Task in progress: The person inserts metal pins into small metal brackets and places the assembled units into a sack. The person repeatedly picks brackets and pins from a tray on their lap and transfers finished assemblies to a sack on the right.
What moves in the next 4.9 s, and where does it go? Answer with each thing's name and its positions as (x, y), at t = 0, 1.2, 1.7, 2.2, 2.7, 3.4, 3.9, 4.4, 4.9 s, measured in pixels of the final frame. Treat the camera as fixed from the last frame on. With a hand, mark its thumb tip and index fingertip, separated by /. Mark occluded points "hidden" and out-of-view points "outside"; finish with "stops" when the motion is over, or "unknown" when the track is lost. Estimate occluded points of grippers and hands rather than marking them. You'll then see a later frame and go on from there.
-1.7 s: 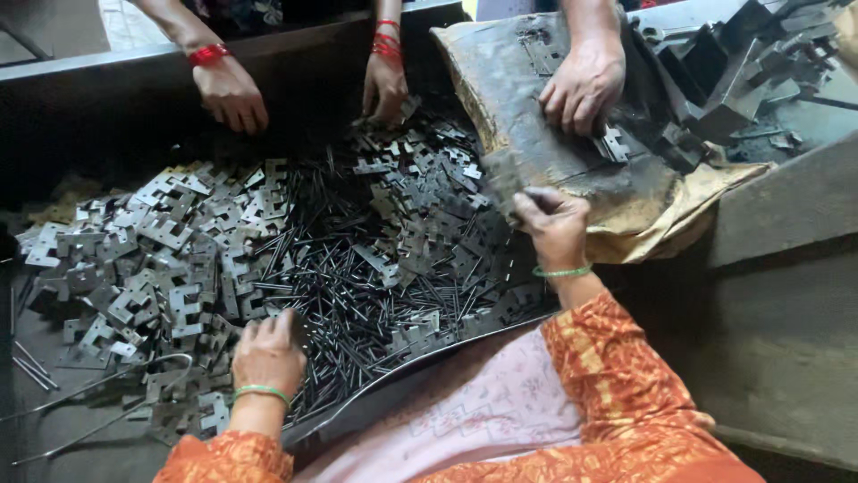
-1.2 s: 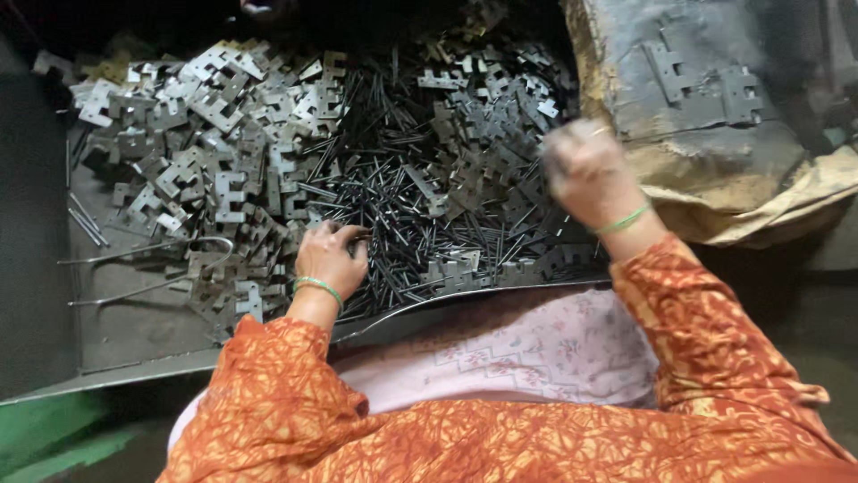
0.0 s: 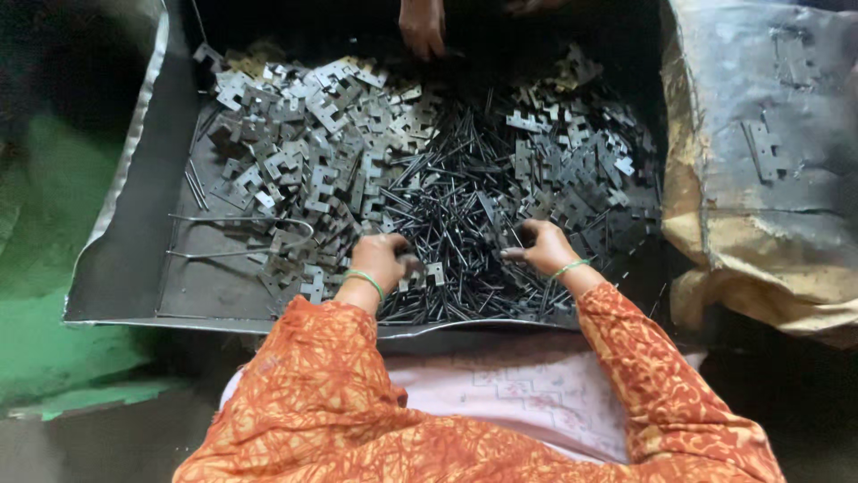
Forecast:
notched metal bracket: hidden (501, 253) (461, 311) (481, 274) (463, 299) stops
steel hinge bracket: (426, 274) hidden (437, 279) (419, 279) (402, 263) (459, 266) (793, 152) (792, 176) (792, 176)
steel hinge bracket: hidden hidden hidden hidden hidden hidden hidden (407, 257) (477, 253)
left hand: (412, 254)/(408, 243) (450, 206)/(440, 206) (438, 239)/(451, 244) (414, 244)/(424, 247) (404, 239)/(412, 229) (448, 244)/(460, 242) (426, 277)/(430, 271) (411, 219)/(419, 210) (457, 251)/(441, 246)
right hand: (503, 253)/(510, 228) (518, 268)/(513, 250) (479, 300)/(449, 297) (501, 263)/(477, 253) (508, 258)/(510, 214) (467, 274)/(458, 235) (797, 177)/(821, 136) (516, 269)/(517, 229) (517, 263)/(505, 242)

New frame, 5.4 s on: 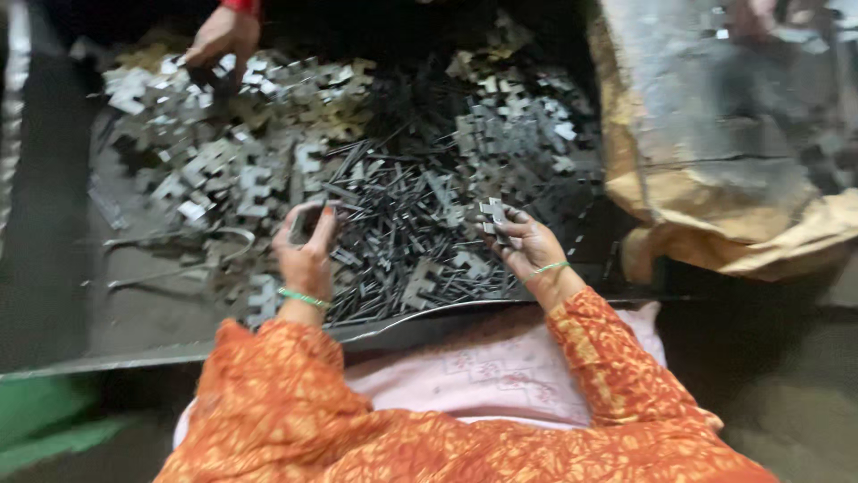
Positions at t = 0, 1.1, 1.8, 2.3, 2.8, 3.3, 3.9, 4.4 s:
steel hinge bracket: (493, 221) (701, 130) stops
steel hinge bracket: hidden hidden hidden hidden (339, 257) (430, 265) (507, 186) (734, 114)
left hand: (329, 211)/(328, 206) (422, 280)/(422, 255) (388, 203)/(379, 206) (407, 217)/(399, 216) (346, 225)/(357, 228) (410, 240)/(430, 227) (295, 208)/(280, 198) (341, 248)/(340, 238)
right hand: (500, 219)/(497, 199) (620, 174)/(618, 145) (541, 250)/(523, 220) (539, 284)/(530, 249) (490, 187)/(488, 188) (485, 263)/(449, 257) (528, 196)/(519, 163) (721, 125)/(727, 92)

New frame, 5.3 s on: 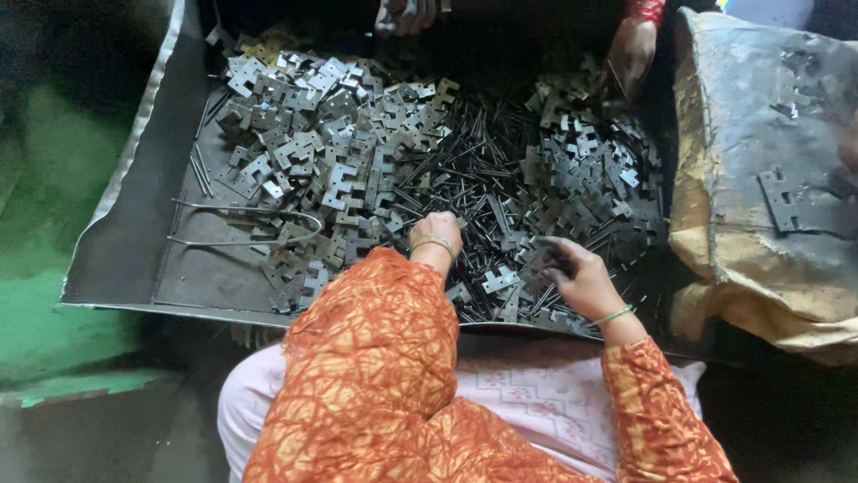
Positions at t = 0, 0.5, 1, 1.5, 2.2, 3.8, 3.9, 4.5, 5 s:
steel hinge bracket: (550, 262) (564, 254) (529, 236) (663, 202) (804, 206) hidden hidden hidden hidden
steel hinge bracket: hidden hidden hidden hidden (415, 224) (635, 203) (787, 175) (792, 197) (792, 197)
left hand: (458, 221)/(451, 218) (465, 236)/(461, 216) (459, 232)/(472, 233) (368, 262)/(367, 250) (415, 228)/(421, 225) (456, 300)/(443, 265) (442, 298)/(443, 273) (435, 253)/(437, 245) (440, 251)/(443, 235)
right hand: (548, 272)/(541, 241) (573, 234)/(566, 223) (522, 262)/(531, 217) (670, 221)/(682, 194) (506, 292)/(504, 284) (649, 221)/(656, 198) (769, 201)/(786, 172) (506, 295)/(501, 279) (540, 247)/(539, 243)

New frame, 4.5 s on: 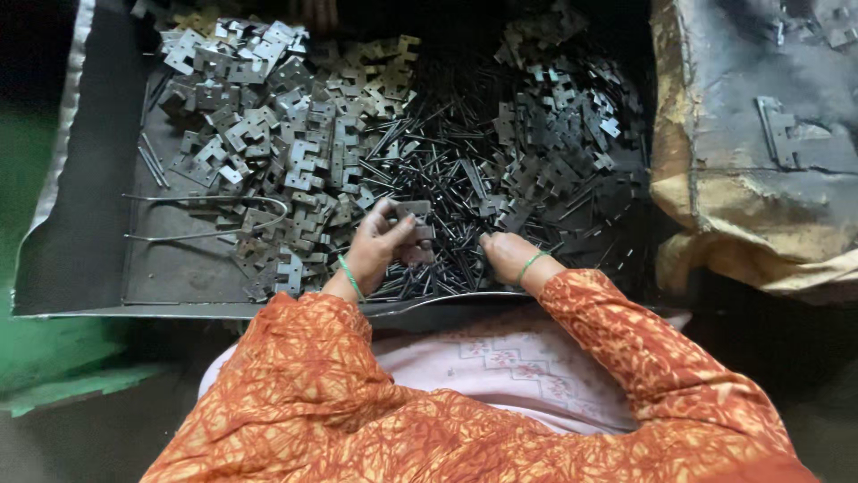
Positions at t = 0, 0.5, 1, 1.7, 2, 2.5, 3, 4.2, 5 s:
steel hinge bracket: (409, 221) (397, 215) (341, 231) (417, 206) (426, 236) (451, 250) (496, 196) (827, 107) (797, 129)
stack of metal brackets: hidden hidden hidden hidden hidden hidden hidden (390, 226) (436, 221)
left hand: (410, 222)/(412, 214) (415, 219)/(417, 203) (359, 233)/(353, 194) (410, 198)/(406, 190) (415, 196)/(422, 189) (450, 196)/(452, 210) (334, 228)/(310, 191) (375, 247)/(379, 223) (430, 225)/(429, 200)
right hand: (490, 258)/(483, 242) (518, 206)/(517, 202) (508, 207)/(508, 204) (519, 190)/(513, 183) (495, 212)/(492, 200) (461, 246)/(448, 227) (514, 206)/(508, 184) (827, 115)/(844, 71) (451, 248)/(458, 200)

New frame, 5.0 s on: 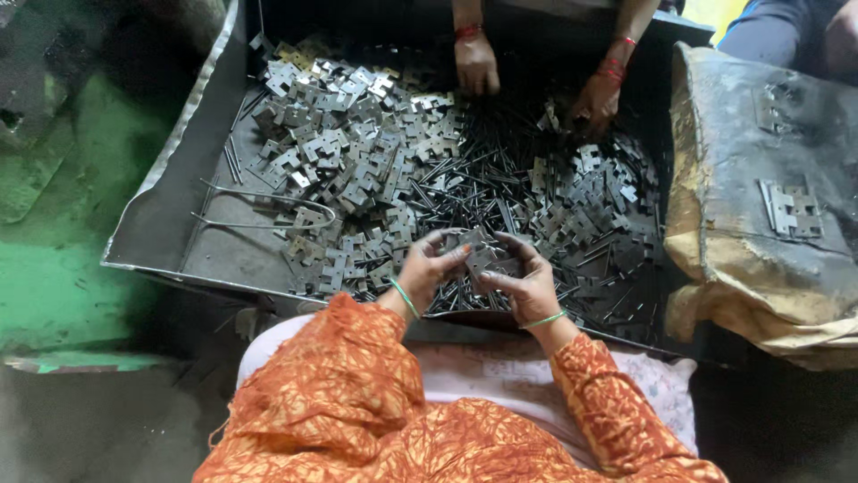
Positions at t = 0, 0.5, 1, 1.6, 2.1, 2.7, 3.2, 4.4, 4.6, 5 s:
stack of metal brackets: (472, 252) (457, 253) (467, 258) (469, 270) (467, 273) (478, 282) (471, 282) (425, 246) (426, 238) (446, 248)
steel hinge bracket: hidden hidden (507, 266) (561, 269) (508, 283) (486, 277) (484, 284) hidden hidden hidden
left hand: (467, 255)/(467, 234) (437, 232)/(466, 230) (455, 236)/(477, 229) (474, 247)/(485, 250) (451, 241)/(494, 250) (472, 253)/(499, 265) (453, 245)/(494, 255) (433, 234)/(444, 219) (427, 231)/(439, 214) (455, 247)/(467, 225)
right hand: (483, 278)/(493, 238) (464, 288)/(484, 235) (502, 277)/(504, 249) (586, 256)/(576, 237) (518, 260)/(505, 247) (484, 269)/(472, 236) (481, 323)/(465, 238) (518, 222)/(511, 197) (482, 231)/(470, 217) (530, 212)/(516, 199)

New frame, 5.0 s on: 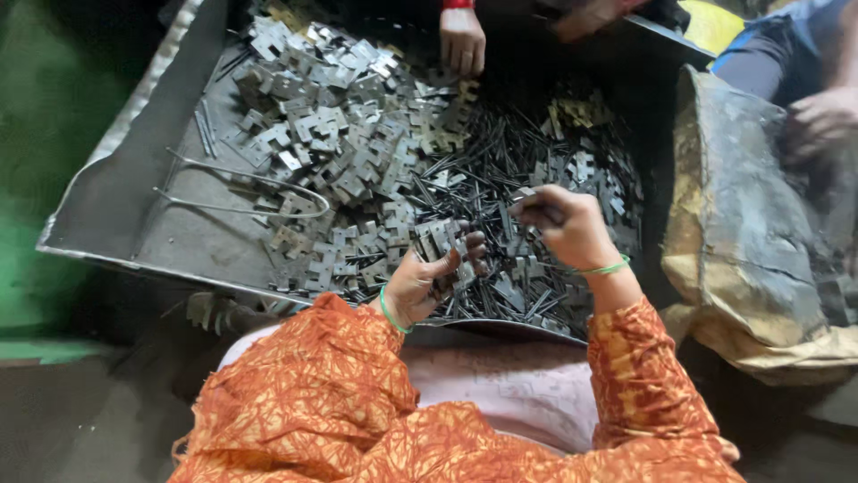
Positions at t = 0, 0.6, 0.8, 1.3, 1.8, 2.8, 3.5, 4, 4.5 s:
stack of metal brackets: (442, 250) (443, 243) (427, 242) (436, 267) (430, 251) (429, 244) (426, 257) (430, 253) (428, 249)
steel hinge bracket: (530, 208) (478, 241) (453, 248) (731, 209) (763, 246) hidden hidden hidden hidden
steel hinge bracket: hidden hidden hidden hidden hidden (531, 202) (733, 201) (762, 245) (762, 245)
left hand: (454, 251)/(466, 228) (458, 251)/(470, 229) (449, 250)/(458, 227) (439, 245)/(443, 238) (435, 252)/(448, 225) (444, 239)/(445, 215) (440, 240)/(444, 237) (442, 245)/(448, 227) (441, 241)/(444, 220)
right hand: (529, 219)/(518, 205) (484, 240)/(478, 214) (454, 278)/(457, 240) (719, 226)/(730, 214) (560, 271)/(535, 248) (511, 212)/(517, 201) (731, 226)/(734, 208) (564, 229)/(570, 215) (495, 235)/(500, 211)

